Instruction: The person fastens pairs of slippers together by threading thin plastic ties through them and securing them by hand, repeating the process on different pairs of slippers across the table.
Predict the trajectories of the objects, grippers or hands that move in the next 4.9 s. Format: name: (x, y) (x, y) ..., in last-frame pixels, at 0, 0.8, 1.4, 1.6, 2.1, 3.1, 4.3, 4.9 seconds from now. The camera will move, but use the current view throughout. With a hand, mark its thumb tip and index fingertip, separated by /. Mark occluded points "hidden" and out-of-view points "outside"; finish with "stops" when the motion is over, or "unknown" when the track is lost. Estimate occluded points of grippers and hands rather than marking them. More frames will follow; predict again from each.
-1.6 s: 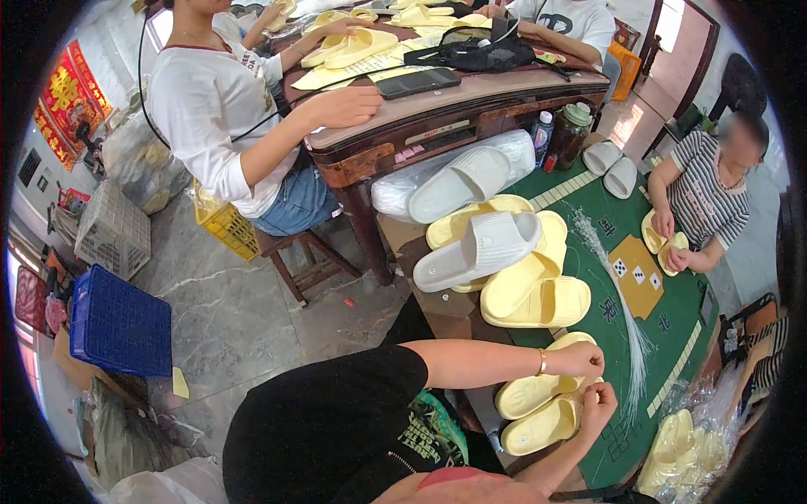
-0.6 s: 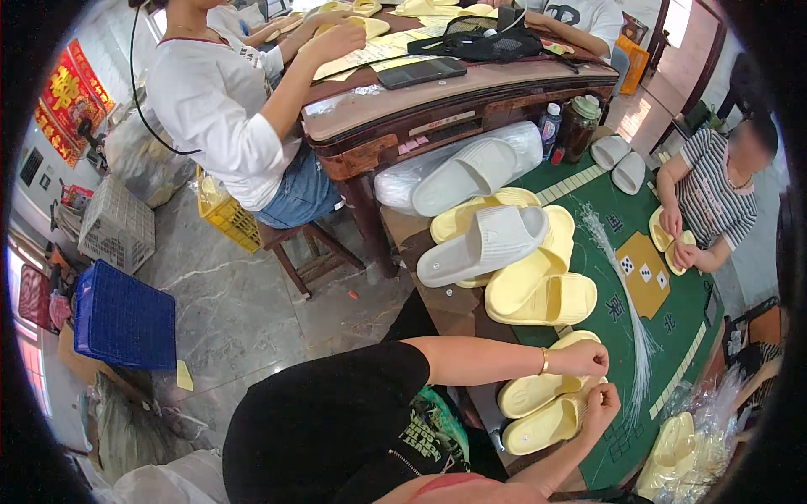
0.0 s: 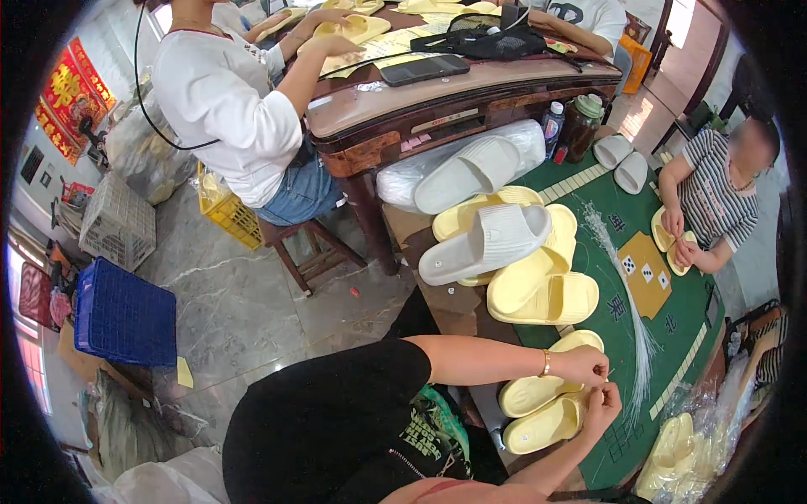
yellow slipper: (547, 378) (547, 378) (547, 378) (547, 378) (547, 378) (551, 362) (475, 158) (475, 158)
yellow slipper: (550, 421) (550, 421) (550, 421) (550, 421) (550, 421) (555, 409) (504, 202) (504, 202)
left hand: (600, 380)/(597, 376) (599, 382)/(596, 377) (602, 375)/(599, 373) (599, 382)/(597, 378) (603, 371)/(600, 370) (561, 403)/(558, 383) (574, 311)/(586, 300) (568, 349)/(567, 346)
right hand: (597, 389)/(597, 393) (597, 389)/(597, 393) (596, 390)/(596, 393) (596, 390)/(597, 393) (597, 385)/(596, 391) (627, 390)/(625, 389) (624, 388)/(621, 387) (619, 388)/(615, 386)

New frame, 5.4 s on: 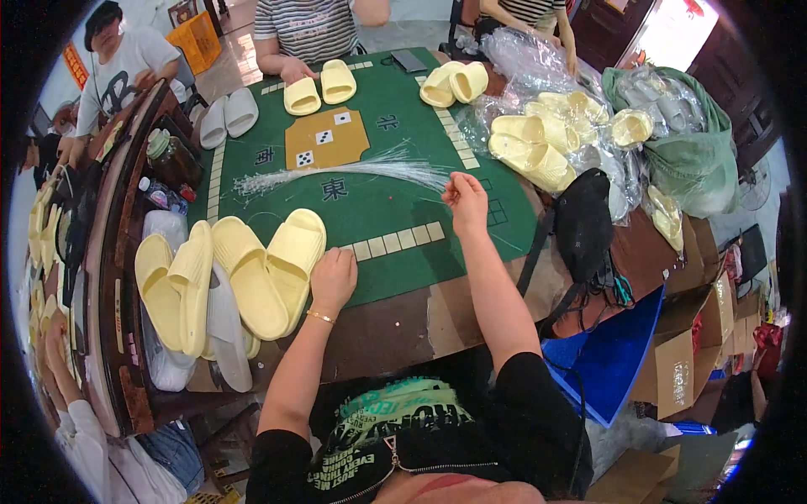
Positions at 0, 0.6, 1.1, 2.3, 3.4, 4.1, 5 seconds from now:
bundle of thin plastic ties: (351, 168) (351, 168) (351, 168) (333, 170) (346, 169) stops
left hand: (353, 258)/(350, 257) (352, 259)/(349, 261) (355, 266)/(353, 265) (353, 259)/(350, 258) (332, 255)/(329, 250) (352, 249)/(350, 250) (349, 258)/(347, 253)
right hand: (457, 175)/(452, 175) (449, 117)/(449, 108) (456, 100)/(461, 88) (384, 180)/(378, 168) outside (409, 250)/(398, 236) (401, 238)/(393, 241)

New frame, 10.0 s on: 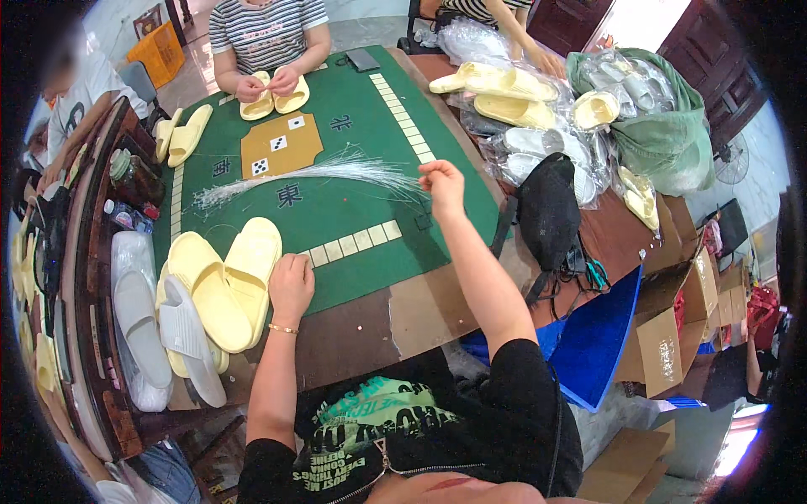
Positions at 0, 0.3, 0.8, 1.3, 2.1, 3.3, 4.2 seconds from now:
yellow slipper: hidden hidden hidden (502, 116) (499, 97) (306, 262) (317, 275)
yellow slipper: hidden hidden hidden (520, 96) (485, 120) (399, 172) (385, 274)
left hand: (306, 265)/(305, 261) (307, 265)/(306, 264) (307, 266)/(305, 263) (307, 265)/(306, 263) (308, 267)/(306, 264) (285, 279)/(291, 259) (316, 292)/(277, 270)
right hand: (430, 174)/(423, 168) (465, 144)/(463, 137) (461, 130)/(461, 125) (469, 139)/(477, 136) (506, 128)/(529, 121) (449, 194)/(432, 191) (417, 284)/(415, 264)

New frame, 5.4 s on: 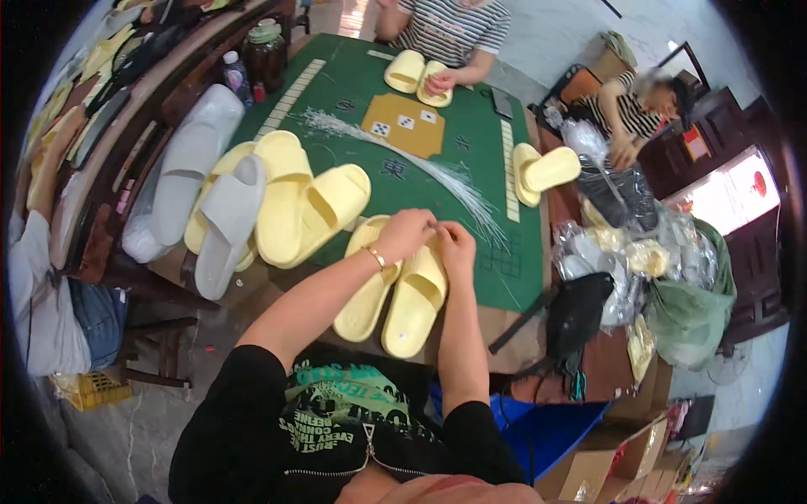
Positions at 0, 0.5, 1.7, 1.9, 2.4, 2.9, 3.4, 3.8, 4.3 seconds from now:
right hand: (439, 229)/(438, 227) (442, 234)/(443, 231) (453, 237)/(453, 234) (450, 231)/(450, 227) (443, 235)/(442, 234) (445, 235)/(447, 229) (446, 233)/(446, 232) (434, 238)/(435, 237) (457, 230)/(459, 229)

